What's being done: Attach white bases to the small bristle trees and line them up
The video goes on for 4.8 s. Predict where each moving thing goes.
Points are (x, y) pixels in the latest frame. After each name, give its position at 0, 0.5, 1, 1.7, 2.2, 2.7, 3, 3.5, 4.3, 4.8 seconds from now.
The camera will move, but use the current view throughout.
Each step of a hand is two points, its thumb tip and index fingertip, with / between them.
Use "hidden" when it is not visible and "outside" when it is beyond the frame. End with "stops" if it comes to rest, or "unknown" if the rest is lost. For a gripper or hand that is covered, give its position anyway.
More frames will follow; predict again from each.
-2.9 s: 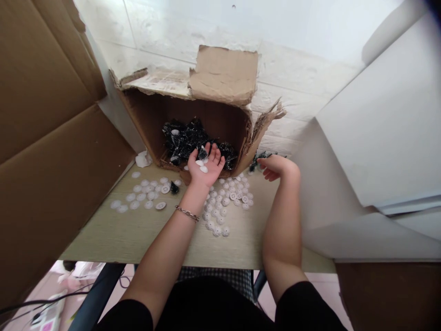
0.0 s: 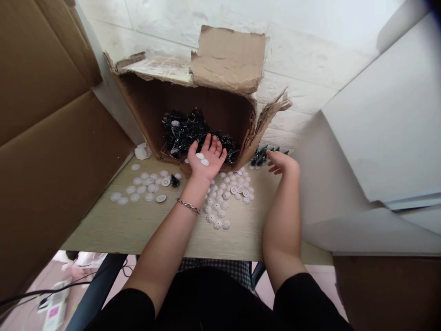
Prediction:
small bunch of white round bases: (240, 191) (240, 191) (233, 191) (231, 192) (231, 192) (230, 192) (230, 191) (231, 192) stops
right hand: (266, 152)/(265, 157) (238, 189)/(244, 176) (229, 199)/(238, 174) (225, 197)/(229, 187) (225, 197)/(229, 182) (225, 196)/(229, 181) (225, 195)/(230, 179) (224, 195)/(231, 183) (227, 193)/(232, 188) (229, 192)/(234, 190)

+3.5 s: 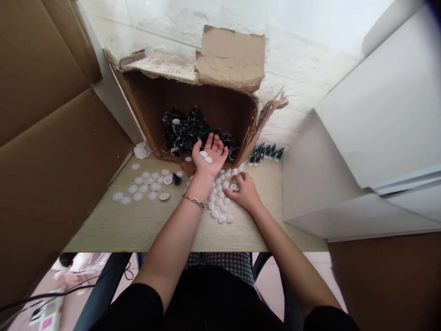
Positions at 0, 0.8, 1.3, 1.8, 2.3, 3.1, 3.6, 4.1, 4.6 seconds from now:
small bunch of white round bases: (234, 187) (235, 188) (237, 187) (240, 188) (239, 187) (242, 188) (245, 187) (240, 190) (242, 190)
right hand: (226, 191)/(232, 179) (228, 189)/(233, 184) (230, 188)/(234, 186) (236, 186)/(234, 186) (232, 187)/(234, 188) (239, 188)/(239, 188) (246, 184)/(241, 182) (236, 191)/(237, 188) (238, 189)/(238, 188)

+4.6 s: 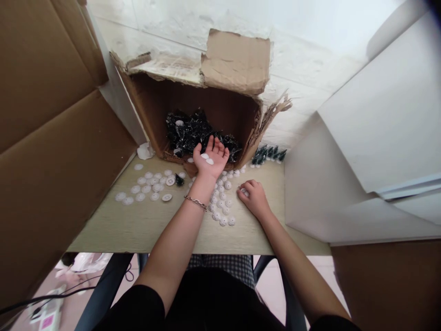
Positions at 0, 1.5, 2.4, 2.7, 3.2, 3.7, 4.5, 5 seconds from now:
small bunch of white round bases: (245, 192) (232, 167) (220, 154) (220, 155) hidden hidden hidden hidden
left hand: (201, 143)/(212, 138) (206, 144)/(216, 138) (212, 146)/(214, 145) (209, 144)/(213, 140) stops
right hand: (240, 191)/(240, 190) (225, 162)/(225, 165) (215, 148)/(213, 149) (230, 172)/(228, 161) (241, 204)/(247, 187) (231, 190)/(239, 175) (227, 183)/(235, 165) (229, 183)/(235, 166)

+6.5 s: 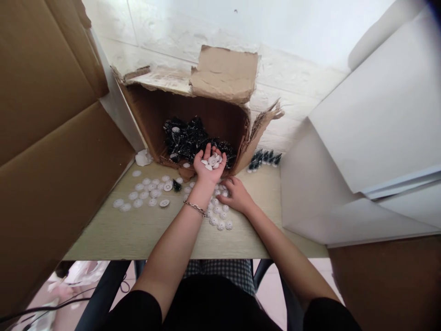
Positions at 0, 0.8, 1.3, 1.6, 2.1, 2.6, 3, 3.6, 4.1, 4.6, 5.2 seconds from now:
right hand: (219, 197)/(220, 184) (220, 195)/(222, 186) (221, 200)/(222, 185) (221, 199)/(222, 186) (224, 196)/(226, 187) (229, 191)/(226, 186) (226, 190)/(230, 189) (228, 188)/(231, 183) (223, 198)/(227, 186) (227, 195)/(228, 190) (228, 192)/(227, 193)

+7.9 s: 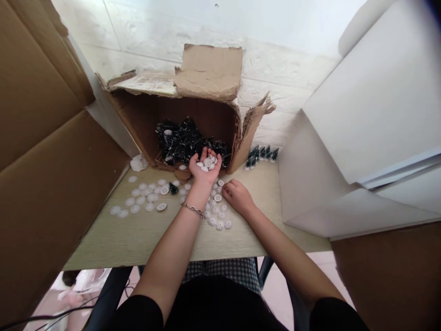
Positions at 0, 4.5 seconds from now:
handful of white round bases: (207, 164) (191, 140)
small bunch of white round bases: (227, 190) (236, 176)
left hand: (198, 153)/(204, 149) (181, 133)/(185, 126)
right hand: (224, 190)/(223, 191) (301, 115)/(300, 98)

